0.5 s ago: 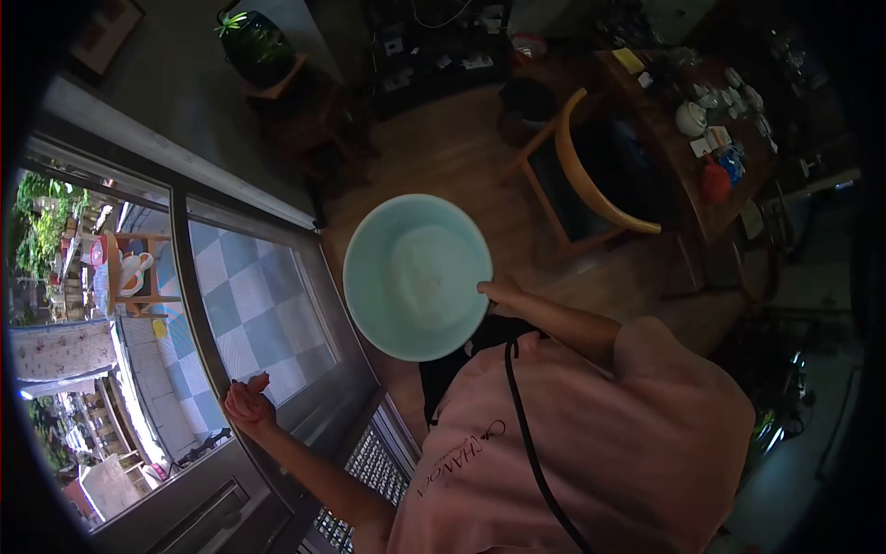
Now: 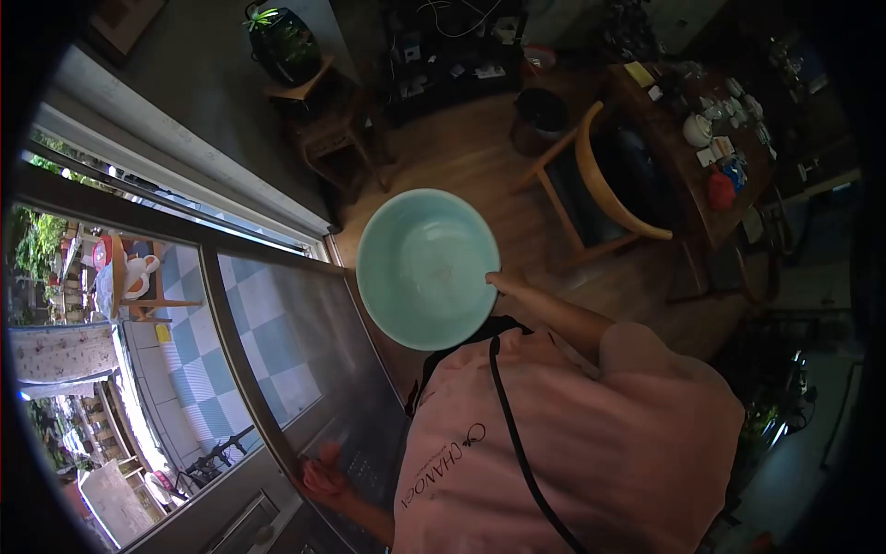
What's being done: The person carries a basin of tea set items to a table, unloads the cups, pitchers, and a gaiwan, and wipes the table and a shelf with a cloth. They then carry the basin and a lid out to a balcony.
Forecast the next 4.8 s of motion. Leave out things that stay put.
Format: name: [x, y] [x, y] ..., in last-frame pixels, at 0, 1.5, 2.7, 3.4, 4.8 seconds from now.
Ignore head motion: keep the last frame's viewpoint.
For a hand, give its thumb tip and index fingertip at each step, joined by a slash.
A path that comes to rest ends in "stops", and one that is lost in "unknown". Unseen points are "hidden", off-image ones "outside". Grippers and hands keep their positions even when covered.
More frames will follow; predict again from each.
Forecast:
mint green plastic basin: [428, 270] [317, 281] [401, 261] [424, 201] [258, 367]
pink cloth: [324, 468] [352, 381] [428, 300] [460, 217] [288, 386]
metal bucket with black lid: [539, 119] [539, 119] [534, 110] [519, 121] [253, 261]
sliding screen door: [242, 371] [201, 382] stops
left hand: [307, 446]/[303, 444] [322, 368]/[348, 367] [408, 287]/[419, 290] [440, 211]/[455, 220] [275, 394]/[277, 380]
right hand: [488, 279]/[491, 282] [368, 268]/[378, 269] [526, 125]/[523, 129] [522, 134]/[518, 137] [266, 239]/[271, 235]

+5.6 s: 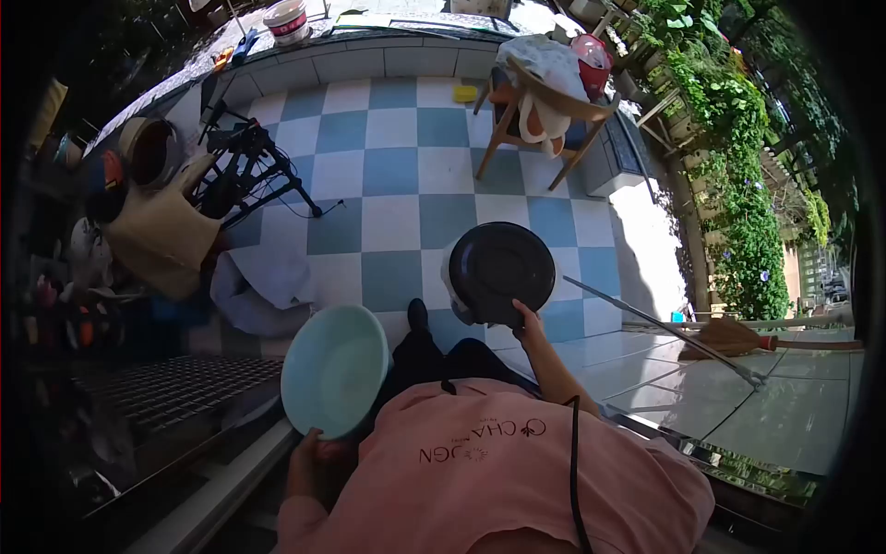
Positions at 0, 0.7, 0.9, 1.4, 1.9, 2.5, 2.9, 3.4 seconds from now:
mint green plastic basin: [335, 373] [370, 374] [396, 340] [388, 376] [369, 332] [406, 201] [428, 155] [428, 111]
pink cloth: [332, 450] [391, 433] [418, 383] [421, 421] [408, 389] [329, 494] [329, 509] [350, 404]
metal bucket with black lid: [500, 273] [539, 219] [539, 215] [533, 207] [534, 199] stops
sliding screen door: [235, 510] [235, 510] [235, 510] [235, 510] [235, 510] [370, 540] [318, 525] [280, 445]
left hand: [324, 429]/[337, 434] [373, 421]/[391, 424] [418, 369]/[415, 380] [405, 399]/[410, 411] [381, 376]/[395, 382] [321, 529]/[308, 495] [260, 451]/[268, 433] [290, 316]/[301, 309]
right hand: [515, 303]/[517, 304] [543, 229]/[541, 236] [541, 223]/[539, 227] [529, 211]/[521, 209] [459, 256]/[462, 257] [462, 213]/[458, 213] [455, 184]/[453, 188] [454, 131]/[455, 134]

